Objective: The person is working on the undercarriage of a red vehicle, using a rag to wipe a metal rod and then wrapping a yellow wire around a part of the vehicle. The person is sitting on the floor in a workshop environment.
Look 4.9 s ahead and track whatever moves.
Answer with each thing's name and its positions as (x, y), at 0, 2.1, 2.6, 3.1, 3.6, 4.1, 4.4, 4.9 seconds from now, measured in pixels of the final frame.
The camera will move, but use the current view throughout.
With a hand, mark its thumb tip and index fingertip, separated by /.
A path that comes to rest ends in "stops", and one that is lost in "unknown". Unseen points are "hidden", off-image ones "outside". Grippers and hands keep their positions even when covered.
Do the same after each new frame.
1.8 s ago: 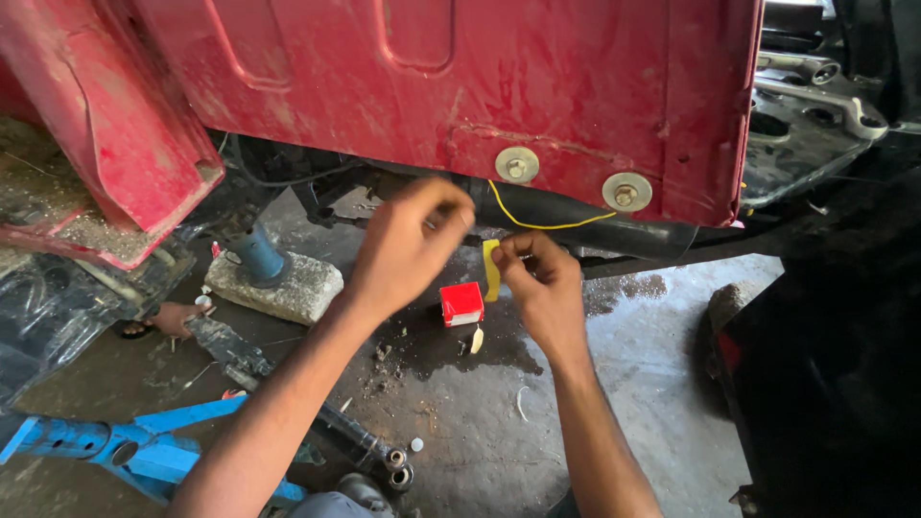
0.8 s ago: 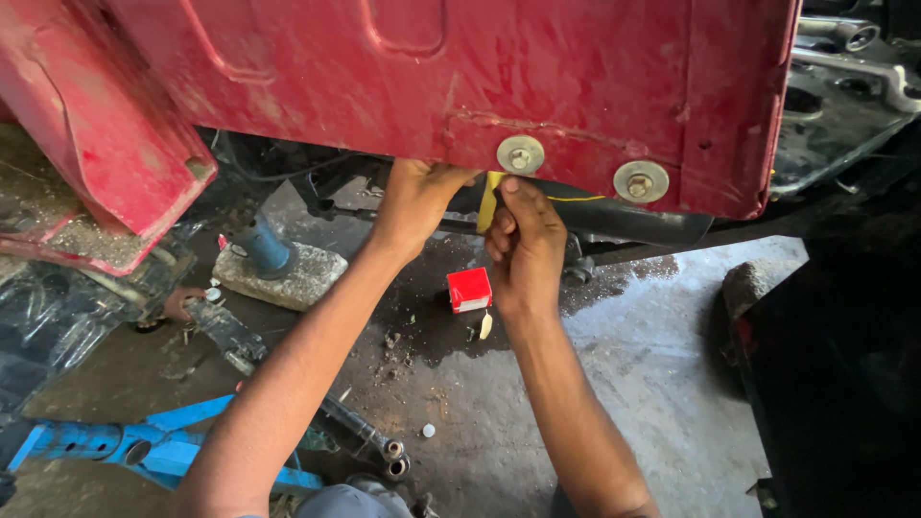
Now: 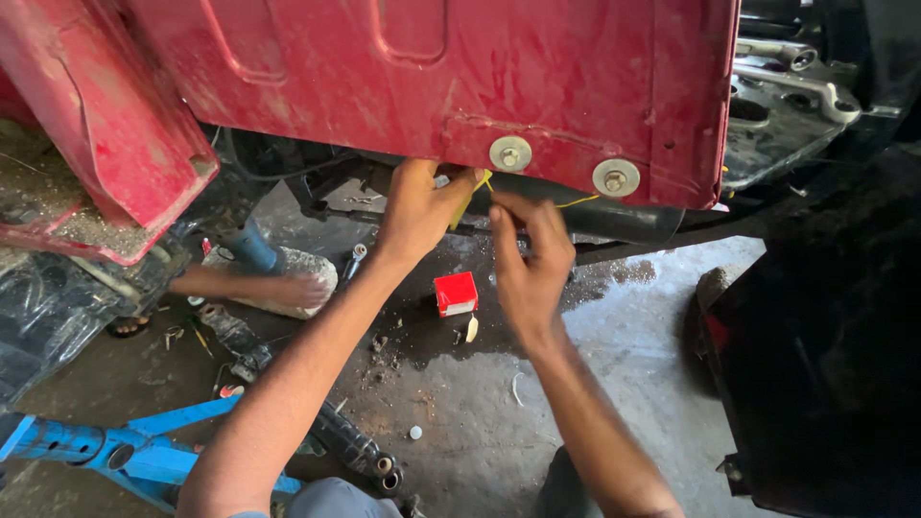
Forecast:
yellow tape strip: (465, 204) hidden hidden (542, 198) (483, 198) (482, 184) stops
thin yellow wire: (570, 203) hidden hidden hidden hidden (584, 186) (490, 194) (490, 196)
long dark metal bar: (259, 363) (299, 412) (294, 412) (289, 356) (227, 356) stops
left hand: (482, 170)/(483, 154) (378, 460)/(367, 480) (386, 442)/(385, 452) (346, 346)/(347, 361) (468, 197)/(473, 170) (474, 188)/(480, 168) (468, 181)/(474, 167) (468, 185)/(470, 167)

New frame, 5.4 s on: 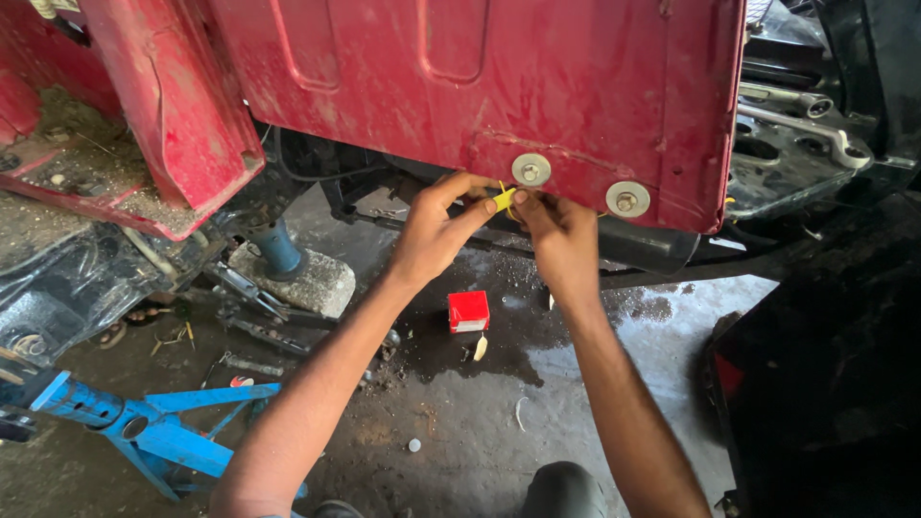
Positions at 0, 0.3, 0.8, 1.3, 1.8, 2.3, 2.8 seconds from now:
yellow tape strip: (502, 201) (504, 199) (485, 205) (483, 205) (481, 204) (480, 203) (499, 193)
thin yellow wire: (512, 217) (513, 216) (593, 216) stops
left hand: (495, 205)/(498, 190) (496, 203)/(499, 189) (476, 209)/(484, 186) (477, 208)/(485, 186) (476, 207)/(483, 183) (471, 204)/(482, 179) (494, 191)/(495, 175)
right hand: (523, 195)/(515, 196) (525, 193)/(516, 195) (502, 198)/(504, 199) (498, 198)/(501, 192) (492, 211)/(492, 205) (496, 205)/(490, 201) (506, 206)/(508, 196)

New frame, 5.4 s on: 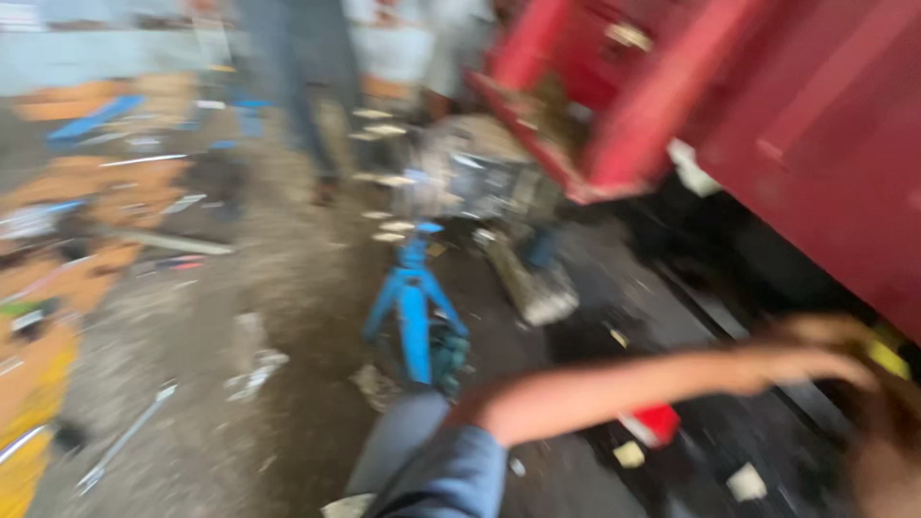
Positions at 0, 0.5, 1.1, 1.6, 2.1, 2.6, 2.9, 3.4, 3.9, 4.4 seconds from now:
yellow tape strip: (888, 358) (908, 368) (891, 363) (873, 351) (868, 347) (877, 352) (877, 346) (860, 337) (871, 341) (893, 350)
left hand: (866, 377)/(878, 357) (876, 383)/outside (887, 362)/(880, 349) (865, 323)/(848, 342) (848, 330)/(855, 324) (866, 347)/(860, 351) (878, 345)/(862, 341) (846, 326)/(849, 333) (868, 329)/(863, 332) (884, 343)/(880, 323)

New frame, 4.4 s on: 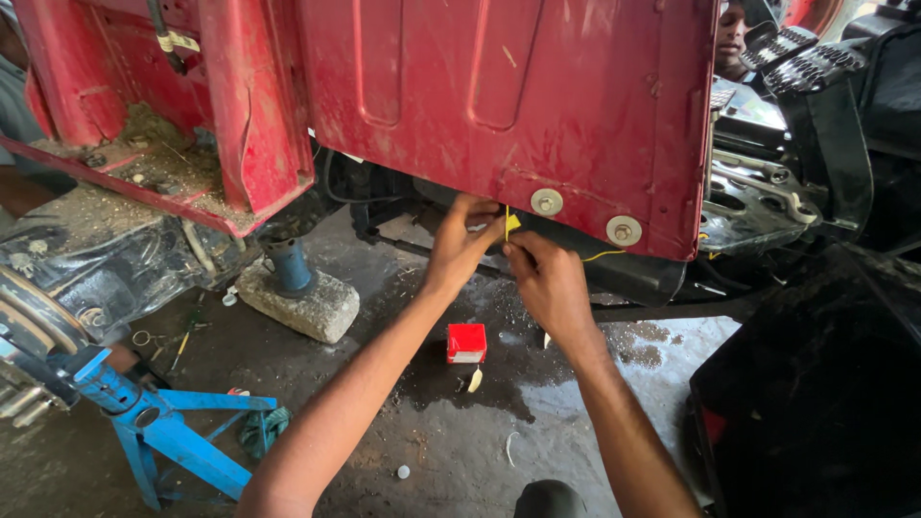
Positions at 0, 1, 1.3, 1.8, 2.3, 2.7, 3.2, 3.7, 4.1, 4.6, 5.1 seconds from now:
yellow tape strip: (511, 223) (514, 226) (510, 227) (512, 226) (498, 222) (494, 226) (499, 228) (496, 224) (484, 222) (488, 231) (481, 242)
left hand: (504, 222)/(497, 209) (505, 225)/(510, 224) (502, 238)/(510, 232) (512, 231)/(510, 229) (491, 221)/(492, 221) (482, 228)/(486, 224) (497, 231)/(490, 211) (491, 225)/(497, 210) (483, 227)/(488, 220) (489, 229)/(497, 221) (446, 242)/(438, 231)
right hand: (509, 247)/(511, 242) (508, 250)/(509, 245) (510, 253)/(511, 247) (515, 256)/(514, 250) (509, 255)/(511, 251) (511, 255)/(512, 251) (519, 261)/(525, 260) (505, 243)/(511, 243) (507, 248)/(504, 242) (507, 254)/(505, 252) (504, 254)/(506, 252)

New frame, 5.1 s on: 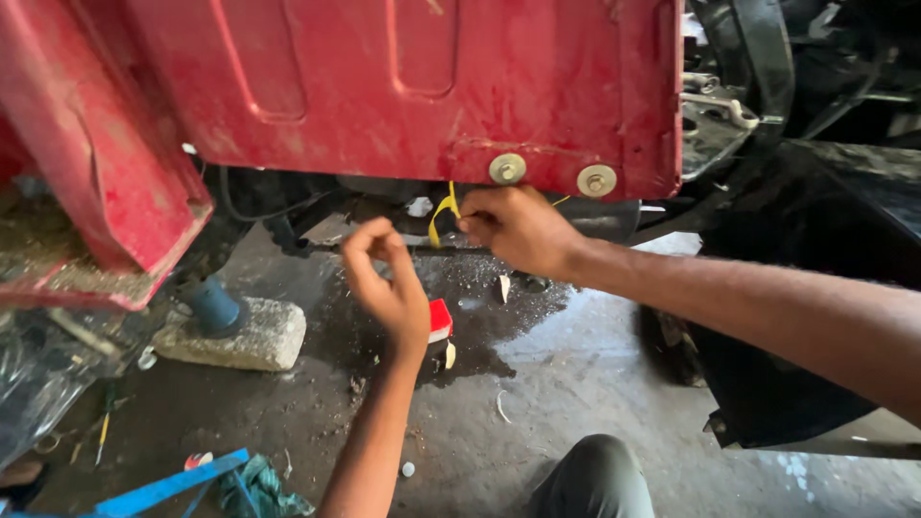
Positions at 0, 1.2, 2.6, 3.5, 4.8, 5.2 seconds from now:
yellow tape strip: (437, 219) (463, 202) (428, 202) (424, 201) (439, 206) (434, 207)
thin yellow wire: (560, 200) (565, 211) (564, 214) (551, 213) (557, 220) (558, 220)
left hand: (399, 230)/(386, 219) (445, 200)/(453, 202) (443, 204)/(452, 202) (432, 202)/(438, 204) (433, 209)/(437, 212) (425, 217)/(431, 214)
right hand: (467, 226)/(467, 222) (465, 238)/(465, 238) (469, 238)/(465, 236) (447, 214)/(449, 209) (475, 235)/(475, 223) (473, 236)/(474, 228)

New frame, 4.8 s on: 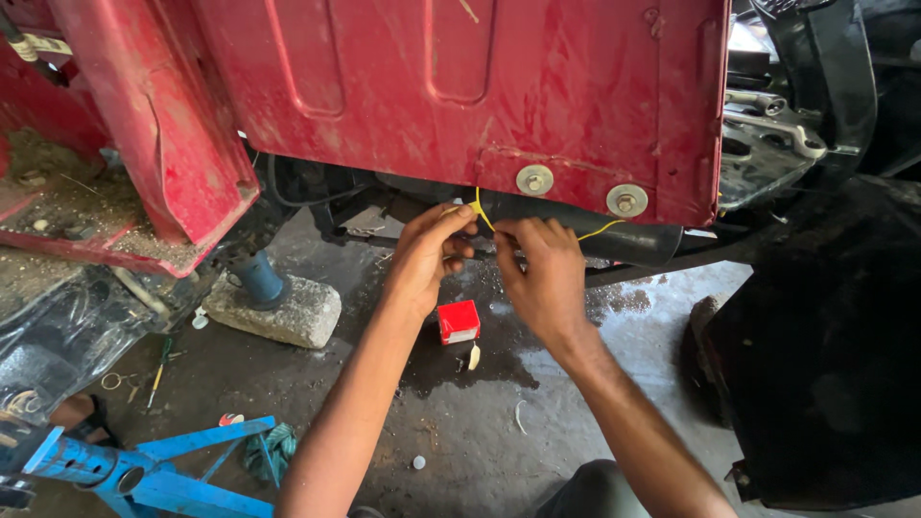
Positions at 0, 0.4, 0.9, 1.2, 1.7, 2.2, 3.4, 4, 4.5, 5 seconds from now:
yellow tape strip: (472, 209) (468, 209) (483, 208) (501, 211) (496, 209) (499, 206) (485, 208) (477, 212) (493, 210) (508, 205)
left hand: (464, 211)/(469, 214) (457, 219)/(464, 216) (483, 214)/(476, 205) (492, 214)/(487, 209) (485, 222)/(496, 209) (498, 208)/(493, 212) (477, 211)/(487, 216) (466, 209)/(457, 193) (493, 196)/(487, 196) (493, 198)/(499, 204)

